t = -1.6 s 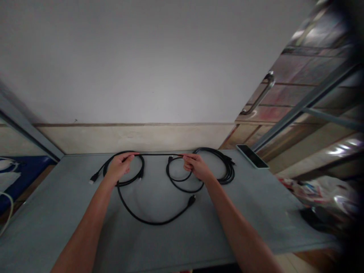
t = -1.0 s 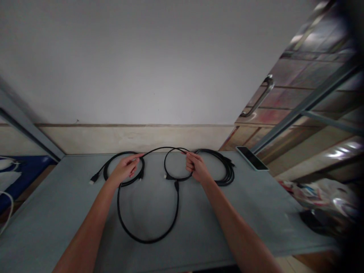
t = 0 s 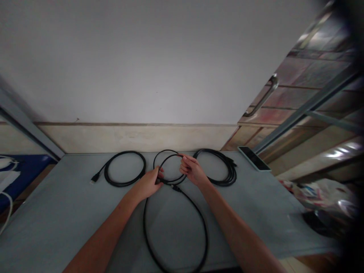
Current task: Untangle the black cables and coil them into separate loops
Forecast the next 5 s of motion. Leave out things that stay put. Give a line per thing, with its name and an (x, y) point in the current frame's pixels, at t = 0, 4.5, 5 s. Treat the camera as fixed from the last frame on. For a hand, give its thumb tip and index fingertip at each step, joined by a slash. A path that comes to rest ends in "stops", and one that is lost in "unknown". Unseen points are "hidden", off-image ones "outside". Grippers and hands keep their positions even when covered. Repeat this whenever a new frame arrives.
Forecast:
black HDMI cable: (173, 190) (167, 193) (163, 193)
left hand: (162, 183)/(164, 174) (129, 152)/(131, 151) (129, 155)/(134, 150)
right hand: (183, 158)/(180, 158) (200, 157)/(195, 153) (203, 157)/(199, 154)

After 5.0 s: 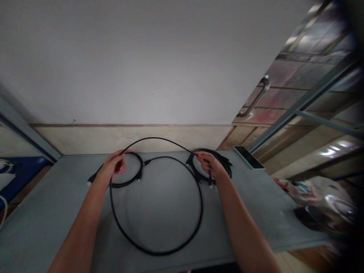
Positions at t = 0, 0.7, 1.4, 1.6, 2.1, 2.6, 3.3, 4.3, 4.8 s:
black HDMI cable: (159, 193) (159, 202) (176, 181) (174, 177) (174, 173) (174, 175) (172, 181) (168, 178) (170, 172)
left hand: (126, 155)/(131, 150) (134, 161)/(134, 146) (164, 183)/(168, 176) (162, 176)/(165, 175) (155, 172)/(160, 168) (163, 184)/(167, 186) (168, 187)/(170, 190) (165, 180)/(164, 186) (161, 178)/(160, 185)
right hand: (199, 157)/(195, 154) (197, 171)/(191, 171) (183, 176)/(178, 176) (178, 174)/(174, 174) (181, 169)/(178, 169) (183, 163)/(180, 164) (180, 157)/(177, 163) (176, 159)/(171, 164) (185, 153)/(183, 157)

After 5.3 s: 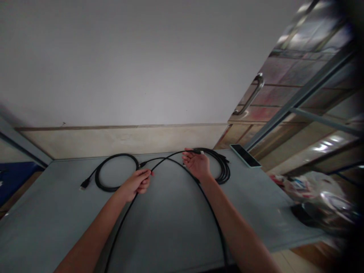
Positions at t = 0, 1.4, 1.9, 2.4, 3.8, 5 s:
black HDMI cable: (167, 186) (172, 189) (173, 192) (170, 208) (168, 213) (157, 202)
left hand: (152, 172)/(153, 176) (149, 169)/(151, 167) (149, 167)/(152, 173) (152, 171)/(149, 183) (159, 179)/(159, 188) (148, 172)/(148, 177)
right hand: (195, 151)/(188, 150) (180, 158)/(182, 166) (166, 177)/(161, 183) (165, 170)/(161, 168) (160, 183)/(159, 188) (161, 172)/(162, 179)

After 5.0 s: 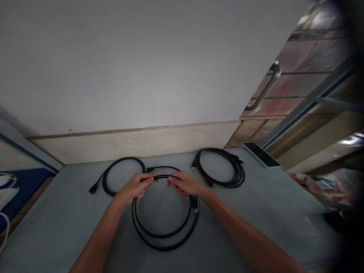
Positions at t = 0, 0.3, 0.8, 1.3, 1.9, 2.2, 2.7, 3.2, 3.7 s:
black HDMI cable: (166, 209) (168, 211) (172, 189) (165, 196) (167, 204) (170, 188) (170, 172) (167, 185) (165, 187)
left hand: (154, 177)/(155, 182) (160, 179)/(160, 184) (157, 173)/(159, 175) (154, 173)/(155, 175) (160, 177)/(161, 179) (156, 173)/(158, 176) (150, 167)/(155, 171) (145, 165)/(153, 176) (146, 166)/(144, 165)
right hand: (169, 177)/(170, 185) (167, 177)/(170, 185) (194, 156)/(190, 164) (174, 167)/(171, 167) (172, 170)/(170, 174) (188, 158)/(184, 161) (193, 156)/(190, 161) (178, 162)/(177, 169) (181, 165)/(175, 170)

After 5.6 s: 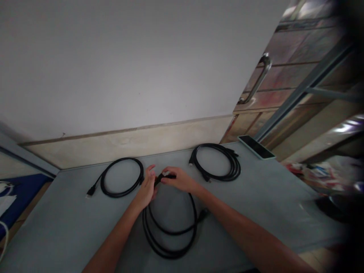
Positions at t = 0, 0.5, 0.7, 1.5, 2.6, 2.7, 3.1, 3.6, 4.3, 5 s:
black HDMI cable: (171, 216) (167, 193) (167, 196) (163, 214) (168, 191) (168, 188) (167, 177) (162, 171) (159, 173) (125, 175)
left hand: (157, 172)/(159, 170) (155, 171)/(156, 169) (157, 174)/(159, 172) (159, 181)/(159, 188) (155, 172)/(155, 167) (155, 173)/(156, 170) (151, 169)/(152, 168) (143, 165)/(138, 156) (141, 165)/(140, 159) (111, 164)/(113, 162)
right hand: (163, 179)/(161, 176) (173, 160)/(175, 165) (173, 161)/(175, 168) (170, 175)/(173, 185) (172, 164)/(171, 166) (174, 162)/(171, 162) (179, 156)/(177, 153) (177, 159)/(174, 149) (177, 160)/(174, 152) (146, 163)/(142, 158)

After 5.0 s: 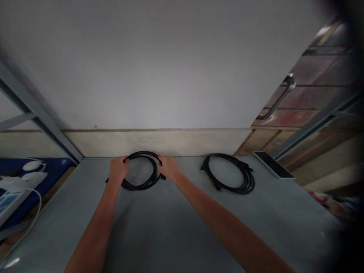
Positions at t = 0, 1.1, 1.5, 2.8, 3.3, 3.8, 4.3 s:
black HDMI cable: (229, 173) (226, 174) (227, 174) (195, 191) (192, 186) (185, 191) (189, 197)
left hand: (128, 159)/(130, 158) (173, 178)/(174, 177) (190, 191)/(193, 191) (176, 176)/(180, 175) (170, 170)/(175, 172) (163, 168)/(168, 163) (172, 170)/(173, 168)
right hand: (160, 163)/(156, 158) (235, 163)/(235, 157) (228, 156)/(227, 155) (207, 162)/(199, 159) (199, 158)/(195, 160) (192, 166)/(189, 165) (194, 167)/(191, 167)

